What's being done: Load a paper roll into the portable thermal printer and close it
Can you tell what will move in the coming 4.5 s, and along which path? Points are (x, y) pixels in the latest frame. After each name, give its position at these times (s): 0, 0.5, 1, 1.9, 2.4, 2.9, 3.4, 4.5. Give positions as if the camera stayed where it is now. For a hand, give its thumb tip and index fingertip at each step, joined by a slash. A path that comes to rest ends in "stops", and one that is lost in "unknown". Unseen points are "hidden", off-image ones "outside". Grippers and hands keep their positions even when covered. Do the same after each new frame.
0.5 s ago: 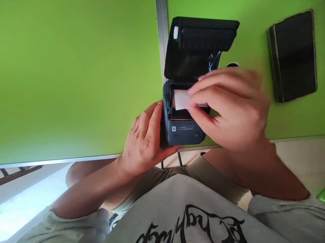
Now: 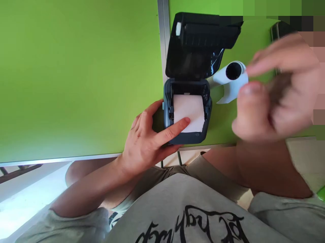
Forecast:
white paper roll with narrow core: (188, 110) (190, 125) (190, 127) stops
left hand: (177, 140)/(186, 119) (176, 140)/(189, 121) (177, 139)/(187, 114) (176, 139)/(181, 114) (183, 144)/(165, 105) (185, 144)/(166, 100) stops

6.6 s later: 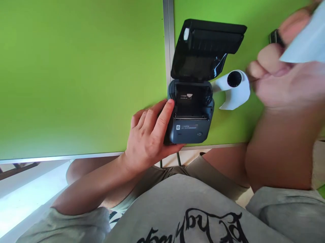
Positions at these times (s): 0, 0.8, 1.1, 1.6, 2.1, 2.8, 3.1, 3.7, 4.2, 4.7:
white paper roll with narrow core: (309, 42) (282, 38) (252, 47) (247, 54) (254, 54) stops
thin white paper roll with wide core: (230, 84) (230, 84) (230, 84) (230, 84) (232, 85) (227, 89) (227, 91) (235, 85) (205, 94) (195, 96)
right hand: outside/(286, 29) (251, 44)/(264, 40) (231, 62)/(249, 45) (239, 66)/(243, 45) (232, 95)/(242, 77) (218, 99)/(220, 83) (219, 102)/(227, 77) (224, 101)/(253, 58) (204, 105)/(208, 104) (202, 101)/(199, 105)

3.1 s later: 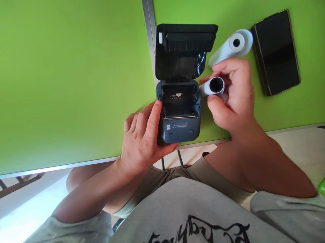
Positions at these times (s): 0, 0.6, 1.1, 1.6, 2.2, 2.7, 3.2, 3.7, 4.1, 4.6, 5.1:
thin white paper roll with wide core: (212, 87) (215, 82) (187, 93) (179, 96) (179, 110) (181, 113) (181, 114) (184, 126) stops
left hand: (181, 141)/(160, 100) (181, 142)/(159, 102) (180, 142)/(159, 103) (181, 142)/(160, 102) (176, 139)/(174, 110) (174, 140)/(177, 124) (173, 140)/(179, 125) (174, 139)/(179, 121) (176, 139)/(173, 113) (175, 138)/(172, 113) (181, 141)/(155, 104)
right hand: (207, 99)/(209, 74) (208, 97)/(226, 54) (187, 103)/(189, 102) (185, 100)/(182, 104) (182, 122)/(184, 122) (204, 86)/(210, 63) (206, 91)/(215, 47) (200, 87)/(210, 92) (179, 100)/(216, 103) (181, 100)/(213, 102) (185, 98)/(212, 105)

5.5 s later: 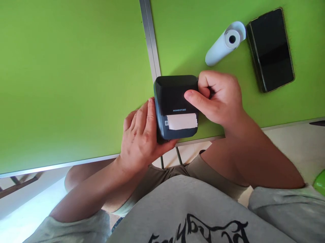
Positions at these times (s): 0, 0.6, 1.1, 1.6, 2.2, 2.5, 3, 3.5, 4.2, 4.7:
thin white paper roll with wide core: (182, 122) (182, 122) (182, 122) (182, 122) (182, 122) (182, 122) (182, 122) (182, 122) (179, 106) (181, 108)
right hand: (182, 93)/(209, 100) (177, 96)/(208, 101) (183, 91)/(196, 83) (179, 98)/(182, 76) (176, 109)/(184, 67) (183, 114)/(184, 68) (181, 121)/(181, 72) (194, 83)/(209, 65) (174, 90)/(179, 89) (178, 104)/(174, 95)

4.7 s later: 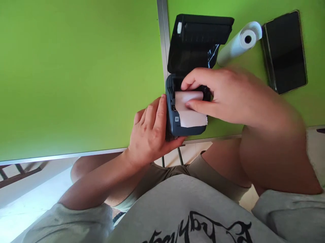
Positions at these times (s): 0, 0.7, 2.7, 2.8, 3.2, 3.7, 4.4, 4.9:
white paper roll with narrow core: (239, 45) (239, 45) hidden (226, 73) (220, 76) (224, 77) (220, 80) (218, 76)
thin white paper roll with wide core: (190, 105) (265, 52) (258, 52) stops
right hand: (188, 100)/(184, 91) (240, 59)/(245, 56) unknown

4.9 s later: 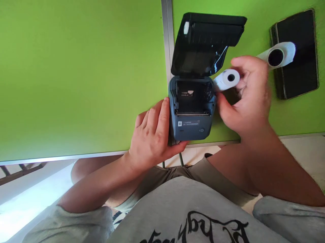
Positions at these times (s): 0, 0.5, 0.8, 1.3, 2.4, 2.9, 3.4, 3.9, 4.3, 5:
white paper roll with narrow core: (226, 80) (228, 78) (227, 81) (209, 91) (194, 107) (195, 110) (195, 111) (196, 123) stops
left hand: (190, 141)/(171, 97) (190, 140)/(171, 97) (191, 140)/(171, 97) (190, 140)/(171, 98) (182, 137)/(191, 114) (182, 138)/(190, 120) (182, 138)/(190, 122) (182, 137)/(191, 121) (183, 138)/(190, 110) (183, 137)/(187, 111)
right hand: (216, 96)/(223, 66) (219, 94)/(231, 58) (215, 93)/(217, 70) (202, 106)/(213, 75) (197, 123)/(199, 122) unknown

